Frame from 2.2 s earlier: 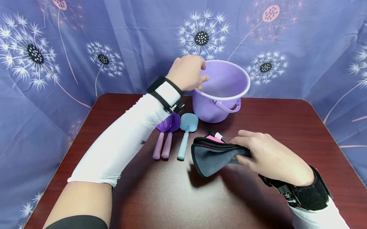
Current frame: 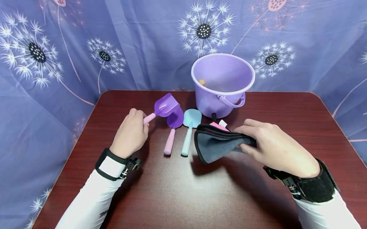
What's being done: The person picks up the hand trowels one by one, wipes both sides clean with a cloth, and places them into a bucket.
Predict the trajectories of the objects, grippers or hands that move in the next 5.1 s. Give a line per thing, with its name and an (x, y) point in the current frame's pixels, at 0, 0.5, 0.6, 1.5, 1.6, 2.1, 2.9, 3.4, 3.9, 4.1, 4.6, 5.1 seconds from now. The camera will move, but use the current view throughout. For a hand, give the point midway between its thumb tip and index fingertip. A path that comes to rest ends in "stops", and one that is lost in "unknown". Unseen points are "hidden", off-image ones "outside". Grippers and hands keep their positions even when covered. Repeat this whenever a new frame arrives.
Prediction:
gray and pink folded cloth: (220, 141) (216, 126) (214, 126) (208, 129) (211, 127) (221, 120) (213, 127) (208, 132) (205, 128) (204, 126) (211, 119) (218, 111)
square purple trowel with pink handle: (155, 114) (177, 119) (182, 121) (194, 136) (195, 134) (198, 132) (200, 135) (203, 134) (205, 134) (206, 133) (207, 138) (204, 136)
left hand: (147, 122) (165, 126) (171, 127) (188, 139) (188, 138) (188, 140) (191, 141) (188, 144) (190, 141) (193, 143) (191, 147) (192, 143)
right hand: (238, 140) (235, 128) (234, 128) (231, 125) (234, 123) (246, 115) (236, 122) (228, 127) (223, 131) (221, 132) (227, 129) (237, 118)

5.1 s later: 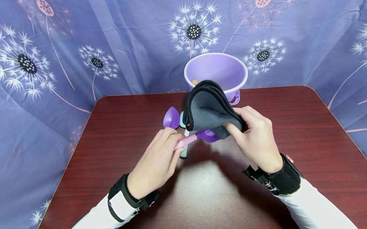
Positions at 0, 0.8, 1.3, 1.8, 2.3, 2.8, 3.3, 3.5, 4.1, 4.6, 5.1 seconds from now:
gray and pink folded cloth: (210, 110) (212, 118) (204, 125) (201, 125) (196, 125) (192, 126) (198, 128) (203, 127) (214, 123) (219, 120) (207, 131)
square purple trowel with pink handle: (197, 136) (193, 134) (195, 137) (197, 136) (195, 131) (193, 129) (194, 135) (193, 135) (189, 130) (186, 127) (189, 129)
left hand: (186, 144) (185, 142) (185, 145) (186, 147) (186, 146) (183, 143) (182, 146) (183, 144) (180, 138) (175, 134) (179, 134)
right hand: (229, 117) (234, 114) (224, 124) (219, 128) (211, 131) (210, 134) (224, 122) (229, 118) (241, 110) (244, 109) (230, 119)

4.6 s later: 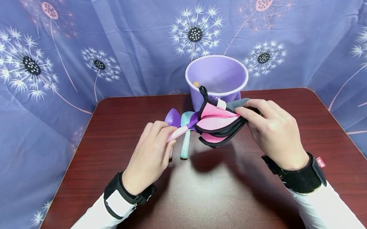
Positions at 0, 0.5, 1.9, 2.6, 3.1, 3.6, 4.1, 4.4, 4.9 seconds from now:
gray and pink folded cloth: (220, 122) (208, 132) (201, 160) (207, 151) (213, 145) (212, 146) (208, 150) (206, 151) (203, 153)
square purple trowel with pink handle: (188, 128) (191, 130) (196, 129) (190, 123) (187, 120) (189, 123) (190, 123) (189, 124) (190, 127)
left hand: (177, 135) (181, 135) (182, 134) (173, 129) (175, 127) (178, 129) (176, 130) (175, 131) (181, 135)
right hand: (245, 110) (231, 120) (212, 145) (220, 133) (227, 127) (226, 128) (220, 134) (219, 136) (216, 140)

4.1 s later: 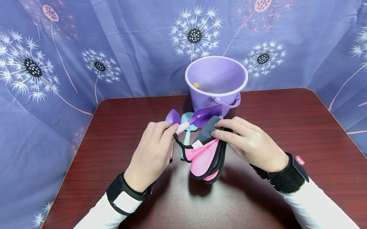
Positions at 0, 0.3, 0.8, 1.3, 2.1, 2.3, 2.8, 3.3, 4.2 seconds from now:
gray and pink folded cloth: (207, 151) (205, 152) (203, 153) (201, 152) (206, 120) (214, 109) (224, 95) (224, 95) (200, 119)
square purple trowel with pink handle: (189, 123) (188, 124) (190, 127) (192, 130) (195, 135) (198, 134) (199, 134) (201, 134) (192, 136)
left hand: (175, 130) (175, 132) (180, 136) (180, 140) (186, 142) (187, 144) (190, 145) (189, 146) (178, 148)
right hand: (219, 134) (218, 136) (216, 140) (216, 139) (235, 117) (241, 112) (249, 104) (247, 106) (225, 127)

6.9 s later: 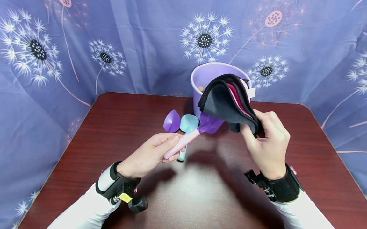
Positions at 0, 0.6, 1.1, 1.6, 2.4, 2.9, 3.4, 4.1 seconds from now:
gray and pink folded cloth: (228, 103) (208, 116) (200, 123) (196, 127) (215, 122) (228, 109) (231, 104) (227, 105)
square purple trowel with pink handle: (199, 131) (195, 130) (193, 133) (193, 134) (194, 130) (197, 126) (200, 132) (203, 137)
left hand: (184, 146) (184, 145) (185, 144) (186, 145) (183, 144) (186, 144) (189, 144) (192, 146)
right hand: (250, 116) (229, 130) (222, 137) (218, 138) (236, 123) (248, 117) (252, 117) (247, 119)

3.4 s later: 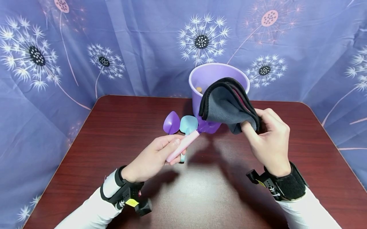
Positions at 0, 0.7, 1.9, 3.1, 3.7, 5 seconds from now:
gray and pink folded cloth: (228, 104) (224, 106) (218, 112) (201, 125) (199, 126) (218, 115)
right hand: (249, 116) (244, 118) (238, 122) (220, 135) (219, 137) (243, 121)

